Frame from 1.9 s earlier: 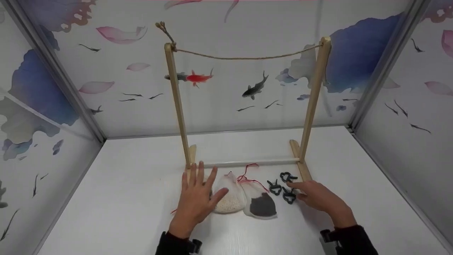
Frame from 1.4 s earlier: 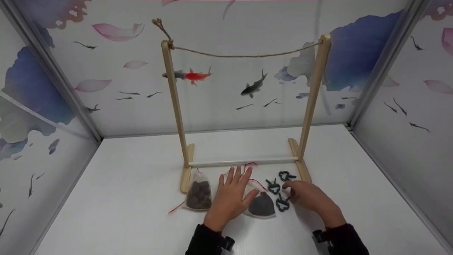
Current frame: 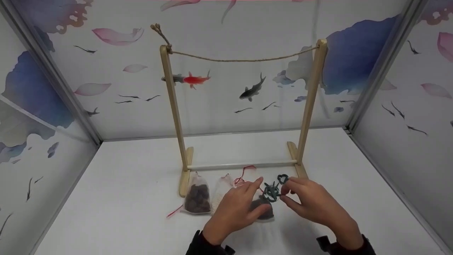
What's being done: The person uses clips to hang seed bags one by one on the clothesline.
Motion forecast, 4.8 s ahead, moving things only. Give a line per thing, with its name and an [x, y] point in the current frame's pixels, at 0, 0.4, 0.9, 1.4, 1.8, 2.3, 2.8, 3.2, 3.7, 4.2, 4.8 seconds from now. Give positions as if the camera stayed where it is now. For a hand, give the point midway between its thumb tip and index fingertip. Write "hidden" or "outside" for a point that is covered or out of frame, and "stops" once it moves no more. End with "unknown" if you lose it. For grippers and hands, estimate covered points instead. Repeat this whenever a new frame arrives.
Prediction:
left hand: [270, 192] [271, 195] [270, 197] [269, 196] [272, 200] [276, 202] [275, 197] [275, 194] [272, 190] [255, 183] [247, 179]
right hand: [284, 197] [280, 200] [279, 200] [274, 195] [277, 199] [280, 203] [281, 193] [280, 191] [279, 191] [283, 186] [286, 185]

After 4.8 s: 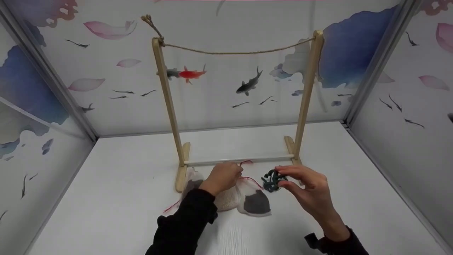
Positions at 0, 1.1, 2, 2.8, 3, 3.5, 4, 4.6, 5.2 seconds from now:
mesh bag of black seeds: [253, 199] [255, 201] [248, 166] [265, 117] [263, 106] [274, 86] stops
dark green clip: [272, 180] [275, 177] [287, 148] [295, 61] [299, 48] [296, 45] [290, 48] [288, 50] [279, 58]
left hand: [244, 174] [241, 179] [254, 145] [264, 91] [263, 80] [269, 62] [271, 62] [272, 61] [277, 61]
right hand: [282, 179] [283, 177] [294, 150] [300, 58] [304, 43] [300, 37] [293, 40] [290, 41] [282, 48]

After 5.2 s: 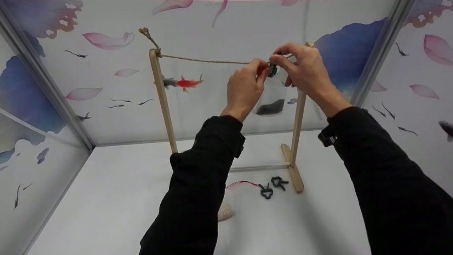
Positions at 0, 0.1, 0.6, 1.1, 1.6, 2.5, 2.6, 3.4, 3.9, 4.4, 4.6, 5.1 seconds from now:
left hand: [271, 71] [272, 72] [270, 74] [266, 80] [261, 93] [252, 143] [253, 149] [257, 174] [258, 180] [262, 185] [262, 186] [263, 189]
right hand: [275, 59] [275, 60] [272, 66] [274, 64] [287, 73] [279, 162] [280, 170] [285, 187] [285, 192] [288, 196] stops

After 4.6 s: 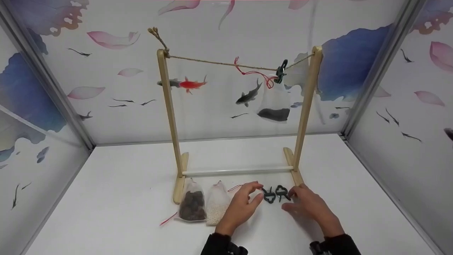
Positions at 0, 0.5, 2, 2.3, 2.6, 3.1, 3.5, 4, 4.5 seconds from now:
dark green clip: [282, 192] [282, 193] [274, 177] [268, 178] [258, 192] [257, 199] [257, 191] [262, 191] [264, 191]
left hand: [266, 190] [267, 193] [230, 181] [242, 178] [255, 184] [261, 199] [259, 191] [266, 192] [266, 195]
right hand: [289, 202] [291, 202] [286, 186] [282, 187] [273, 196] [271, 200] [268, 193] [271, 192] [271, 189]

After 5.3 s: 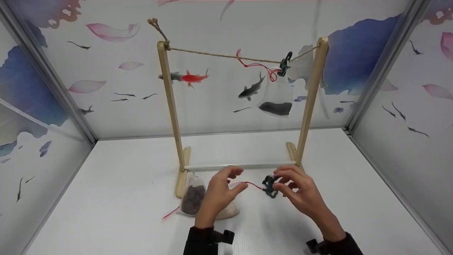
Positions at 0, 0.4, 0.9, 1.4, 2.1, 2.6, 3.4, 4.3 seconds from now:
mesh bag of pale seeds: [229, 207] [229, 207] [226, 200] [227, 200] [230, 198] [233, 198] [235, 186] [239, 115]
dark green clip: [270, 184] [269, 186] [271, 185] [270, 186] [270, 186] [270, 186] [273, 167] [276, 69]
left hand: [249, 178] [223, 186] [224, 190] [223, 197] [228, 191] [231, 186] [237, 177] [245, 95]
right hand: [277, 182] [275, 182] [276, 182] [276, 182] [276, 183] [276, 182] [277, 164] [286, 61]

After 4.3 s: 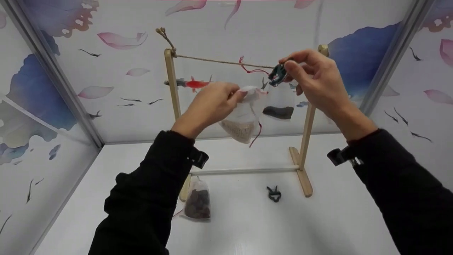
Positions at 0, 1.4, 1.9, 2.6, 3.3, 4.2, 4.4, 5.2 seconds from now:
mesh bag of pale seeds: [242, 118] [246, 97] [250, 96] [248, 99] [246, 104] stops
dark green clip: [277, 74] [259, 61] [258, 66] [254, 68] [251, 76] [251, 73] [252, 75] [252, 77]
left hand: [247, 100] [250, 78] [255, 76] [251, 80] [248, 84] [248, 89] [247, 95] [236, 111]
right hand: [287, 67] [263, 51] [261, 54] [256, 58] [252, 70] [247, 76] [250, 78] [259, 129]

